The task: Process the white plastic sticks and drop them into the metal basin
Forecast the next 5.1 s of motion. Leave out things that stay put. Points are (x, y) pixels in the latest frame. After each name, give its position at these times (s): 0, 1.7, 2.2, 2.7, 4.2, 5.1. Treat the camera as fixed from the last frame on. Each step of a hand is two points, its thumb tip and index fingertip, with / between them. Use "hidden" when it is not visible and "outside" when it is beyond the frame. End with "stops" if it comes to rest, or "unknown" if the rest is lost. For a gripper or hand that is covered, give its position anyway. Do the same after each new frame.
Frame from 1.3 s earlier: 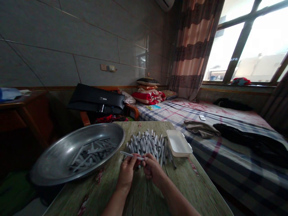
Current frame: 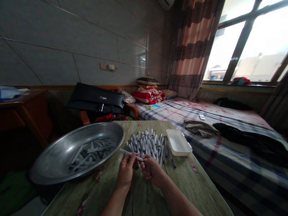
white plastic pen-like stick: (132, 155) hidden (142, 168) (112, 149) hidden hidden
left hand: (135, 154)/(136, 155) (143, 162)/(143, 160) (142, 162)/(142, 160) (111, 144)/(111, 140) (142, 163)/(144, 153) (139, 157)/(142, 157)
right hand: (144, 159)/(143, 160) (143, 165)/(139, 161) (147, 157)/(146, 154) (153, 159)/(147, 155) (146, 161)/(146, 158) (139, 165)/(135, 163)

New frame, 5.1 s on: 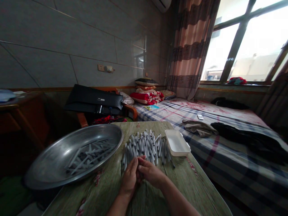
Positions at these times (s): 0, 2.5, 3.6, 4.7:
white plastic pen-like stick: hidden hidden (129, 167) (132, 157)
right hand: (137, 167)/(133, 164) (134, 168)/(136, 174) (141, 167)/(138, 170) (142, 160)/(143, 161)

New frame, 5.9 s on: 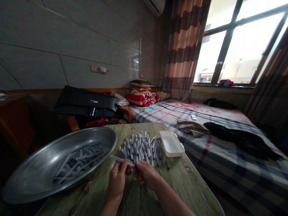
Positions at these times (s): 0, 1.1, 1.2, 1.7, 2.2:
white plastic pen-like stick: (123, 161) (122, 162) (122, 162) (110, 165) (123, 163)
left hand: (127, 160)/(129, 163) (125, 160)/(127, 162) (126, 161)/(127, 162) (113, 163)/(110, 160) (132, 162)/(130, 160)
right hand: (135, 162)/(134, 169) (135, 171)/(137, 167) (136, 169)/(135, 166) (141, 180)/(140, 178) (138, 167)/(140, 166)

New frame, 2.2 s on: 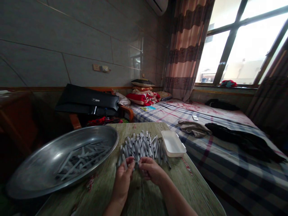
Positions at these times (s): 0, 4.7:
left hand: (133, 161)/(132, 159) (118, 165)/(120, 162)
right hand: (139, 165)/(141, 165) (126, 152)/(125, 146)

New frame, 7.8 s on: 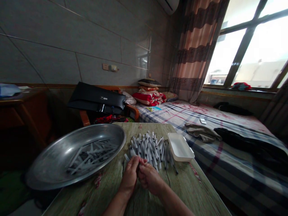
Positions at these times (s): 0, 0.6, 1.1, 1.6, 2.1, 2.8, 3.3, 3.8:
white plastic pen-like stick: hidden hidden (132, 166) (133, 175) (134, 159) stops
left hand: (138, 157)/(140, 163) (135, 155)/(139, 163) (129, 153)/(132, 158) (142, 163)/(141, 163) (138, 158)/(139, 158) (136, 156)/(137, 157) stops
right hand: (139, 165)/(140, 169) (137, 167)/(137, 172) (136, 174)/(134, 171) (149, 156)/(146, 158) (148, 156)/(147, 161) (145, 159)/(146, 166) (145, 162)/(145, 163) (145, 160)/(144, 163)

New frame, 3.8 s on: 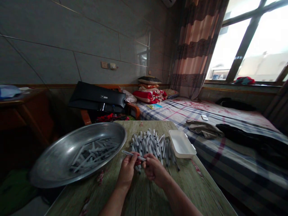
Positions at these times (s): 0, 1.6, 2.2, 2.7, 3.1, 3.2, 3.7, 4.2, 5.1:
white plastic pen-like stick: (134, 156) hidden (142, 172) (129, 161) (117, 151) (101, 150) (89, 156) hidden hidden
left hand: (137, 154)/(138, 155) (141, 156)/(141, 163) (143, 161)/(146, 160) (142, 161)/(143, 162) (125, 151)/(124, 147) (109, 148)/(106, 144) (92, 148)/(91, 148) (97, 145)/(96, 145) (131, 166)/(138, 165)
right hand: (147, 157)/(146, 160) (146, 164)/(146, 167) (152, 159)/(150, 157) (153, 154)/(150, 152) (156, 153)/(154, 150) (156, 153)/(154, 150) (157, 152)/(156, 149) (157, 153)/(156, 149) (154, 157)/(150, 155)

